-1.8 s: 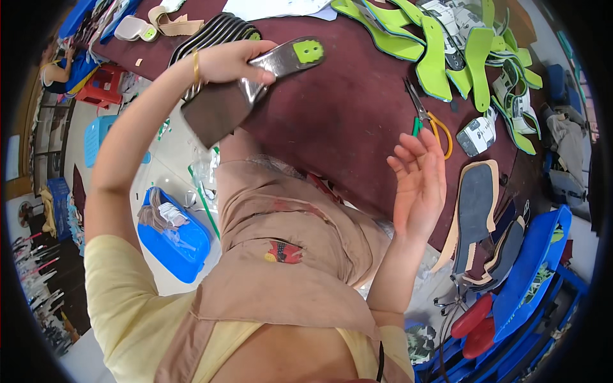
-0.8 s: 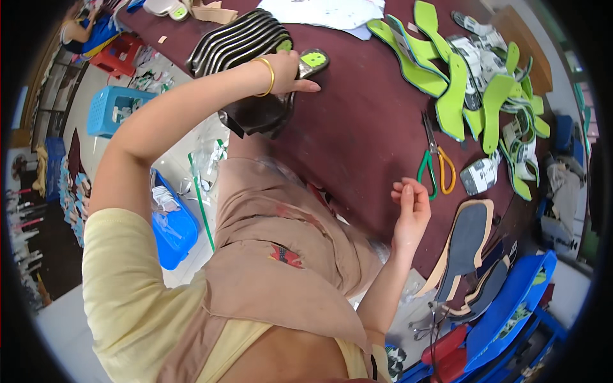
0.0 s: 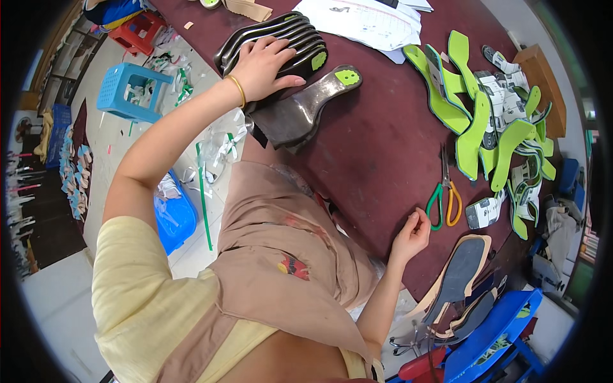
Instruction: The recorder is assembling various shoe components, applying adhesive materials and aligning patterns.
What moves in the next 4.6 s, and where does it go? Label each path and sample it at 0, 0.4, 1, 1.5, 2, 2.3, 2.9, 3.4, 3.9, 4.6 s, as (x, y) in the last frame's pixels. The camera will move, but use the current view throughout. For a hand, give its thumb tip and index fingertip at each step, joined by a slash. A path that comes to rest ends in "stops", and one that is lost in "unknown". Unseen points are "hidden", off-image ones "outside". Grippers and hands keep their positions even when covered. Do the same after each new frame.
gray and bronze insole cover piece: (460, 273) (460, 273) (460, 273) (460, 273) (467, 272) (459, 269) (465, 267) (465, 267) (464, 285) outside
left hand: (300, 82)/(291, 51) (295, 79)/(290, 50) (295, 5)/outside (332, 364)/(383, 354) (337, 368)/(371, 359) (458, 223)/(467, 212) (451, 248)/(459, 242) (448, 243)/(459, 238) (450, 267)/(462, 259) (449, 269)/(456, 260)
right hand: (417, 213)/(419, 209) (417, 213)/(418, 209) (415, 213)/(417, 209) (416, 212)/(418, 208) (459, 244)/(469, 246) (462, 253)/(465, 254) (457, 247)/(462, 249) (457, 247)/(460, 248) (476, 299)/(479, 292) outside

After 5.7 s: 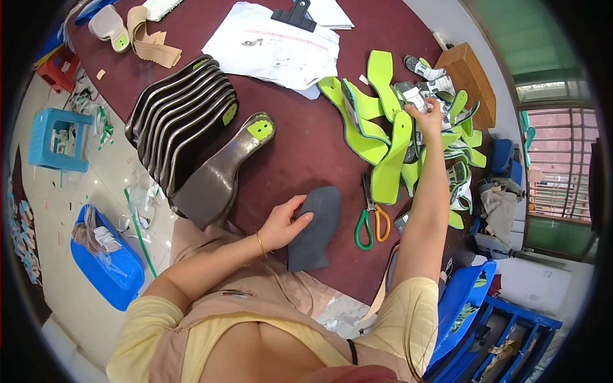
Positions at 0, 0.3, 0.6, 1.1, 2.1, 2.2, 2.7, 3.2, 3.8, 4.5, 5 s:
gray and bronze insole cover piece: (314, 228) (314, 229) (313, 240) (313, 240) (313, 240) (313, 240) (311, 229) (322, 252) (321, 267) (311, 262) (318, 255)
lime green insole with printed white underside: (420, 101) (473, 105) (431, 162) (456, 257) (406, 258) (405, 257) (412, 292) (346, 270) (344, 266) (334, 265) (316, 261)
lime green insole with printed white underside: (414, 96) (470, 100) (428, 165) (403, 194) (392, 223) stops
clear plastic film: hidden (493, 72) (451, 101) (408, 124) (392, 149) (392, 149) (392, 149) (392, 149) (392, 149) hidden hidden
left hand: (311, 217)/(311, 199) (313, 218)/(307, 189) (390, 213)/(383, 156) (401, 192)/(397, 161) (353, 294)/(353, 294) (354, 298)/(350, 295) (297, 194)/(286, 185) (320, 224)/(335, 221) (325, 236)/(346, 234) (335, 239)/(347, 231) (325, 225)/(335, 224)
right hand: (409, 108)/(428, 100) (495, 95)/(504, 105) (460, 147)/(477, 139) (487, 257)/(470, 225) (431, 257)/(422, 227) (431, 261)/(425, 230) (438, 312)/(439, 266) (327, 293)/(357, 275) (319, 283)/(351, 270) (348, 280)/(366, 259) (324, 268)/(321, 261)

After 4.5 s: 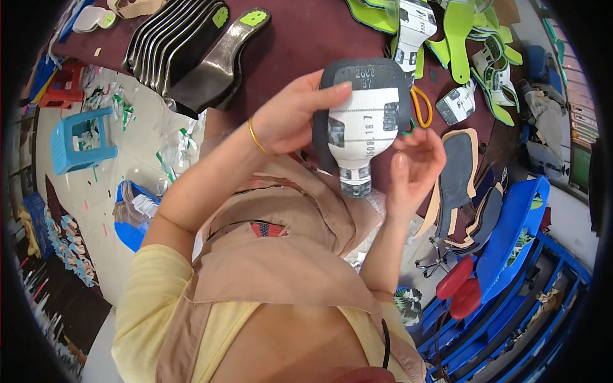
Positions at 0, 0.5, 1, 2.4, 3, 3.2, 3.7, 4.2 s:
gray and bronze insole cover piece: (328, 120) (340, 118) (337, 125) (373, 108) (348, 106) (403, 112) (387, 101) (343, 72)
lime green insole with printed white underside: (362, 129) (343, 137) (337, 146) (378, 127) (354, 121) (377, 114) (374, 102) (351, 81)
left hand: (352, 85)/(371, 86) (341, 81)/(358, 87) (340, 90)/(352, 95) (358, 135)/(358, 131) (339, 58)/(383, 93) (312, 42)/(358, 91) (333, 34)/(361, 75) (369, 95)/(377, 86)
right hand: (387, 155)/(406, 129) (356, 149)/(350, 139) (349, 160)/(341, 145) (395, 145)/(386, 114) (357, 147)/(358, 116) (336, 130)/(356, 117) (338, 127)/(352, 114) (367, 113)/(375, 94)

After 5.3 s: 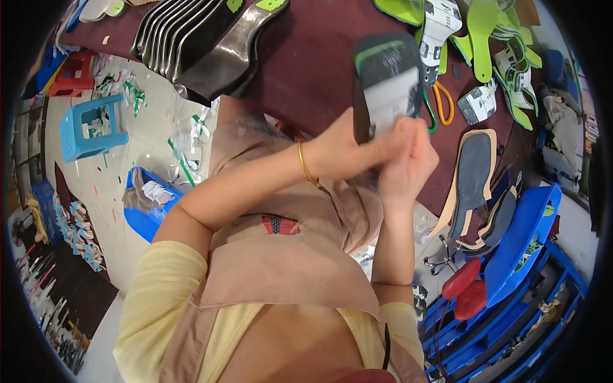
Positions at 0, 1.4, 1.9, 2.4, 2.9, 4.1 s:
gray and bronze insole cover piece: (385, 94) (341, 69) (383, 124) (338, 144) (318, 157) (327, 175)
lime green insole with printed white underside: (390, 103) (347, 77) (390, 137) (350, 136) (338, 136) (329, 165)
scissors with green and yellow handles: (433, 91) (433, 91) (433, 91) (433, 91) (433, 91) (391, 135)
left hand: (403, 135)/(404, 125) (372, 111)/(385, 106) (383, 141)/(378, 118) (383, 138)/(378, 123) (382, 115)/(376, 110) (363, 94)/(368, 110)
right hand: (403, 118)/(398, 141) (413, 145)/(411, 150) (431, 160)/(435, 151) (384, 147)/(387, 145) (399, 121)/(401, 112) (387, 142)/(399, 119)

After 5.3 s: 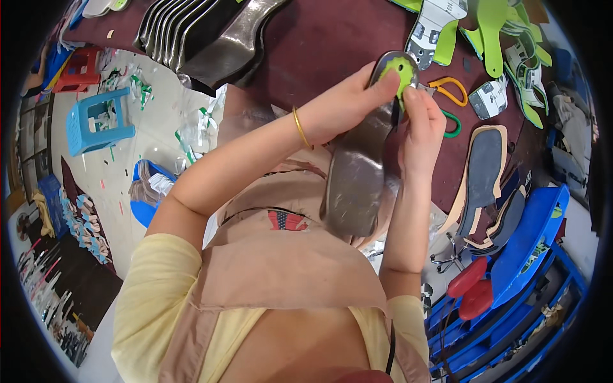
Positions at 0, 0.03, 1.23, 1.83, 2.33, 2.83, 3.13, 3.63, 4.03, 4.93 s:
gray and bronze insole cover piece: (366, 153) (367, 151) (355, 149) (319, 95) (323, 86) (321, 93) (316, 97) (344, 102) (359, 98) (229, 32)
lime green insole with printed white underside: (370, 144) (371, 143) (366, 143) (331, 96) (333, 89) (328, 90) (326, 95) (348, 96) (365, 91) (229, 32)
scissors with green and yellow handles: (431, 96) (431, 96) (431, 96) (434, 106) (443, 94) (392, 54) (359, 77) (443, 124) stops
left hand: (397, 80)/(402, 90) (396, 83)/(400, 91) (394, 79)/(398, 126) (378, 116)/(385, 74) (363, 98)/(362, 63) (308, 80)/(305, 54) (310, 86)/(305, 60) (329, 127)/(323, 94) (340, 133)/(335, 84) (444, 159)/(454, 150)
right hand: (398, 94)/(391, 101) (400, 95)/(394, 102) (385, 119)/(393, 87) (430, 117)/(444, 118) (461, 112)/(432, 106) (403, 74)/(369, 72) (386, 97)/(351, 98) (387, 128)/(408, 122) (369, 142)/(379, 119) (477, 149)/(480, 149)

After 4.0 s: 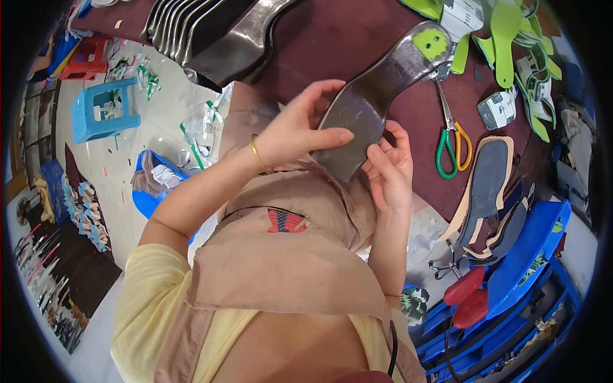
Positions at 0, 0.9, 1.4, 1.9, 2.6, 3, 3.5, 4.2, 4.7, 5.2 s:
gray and bronze insole cover piece: (369, 101) (239, 26) stops
lime green insole with printed white underside: (375, 94) (239, 26) stops
lime green insole with printed white underside: (458, 24) (458, 24) (458, 24) (458, 24) (507, 61) (505, 163) (533, 258) (526, 243) (521, 215) (514, 173)
gray and bronze insole cover piece: (489, 179) (492, 175) (483, 326) (424, 152) (371, 90) (373, 79) stops
clear plastic film: hidden hidden hidden hidden (525, 44) (491, 107) (456, 248) hidden hidden hidden
left hand: (347, 135)/(345, 85) (451, 168)/(461, 159) (477, 190)/(482, 176) (418, 161)/(425, 116) (400, 43)/(400, 31) (480, 100)/(473, 100) (427, 246)/(442, 223) (457, 229)/(461, 208) (393, 234)/(390, 222) (401, 105)/(394, 96)
right hand: (376, 146)/(387, 123) (483, 159)/(487, 159) (478, 351)/(488, 349) (451, 167)/(445, 159) (503, 70)/(511, 60) (491, 178)/(502, 155) (522, 271)/(533, 249) (515, 223)/(527, 250) (521, 209)/(520, 228) (462, 166)/(501, 184)

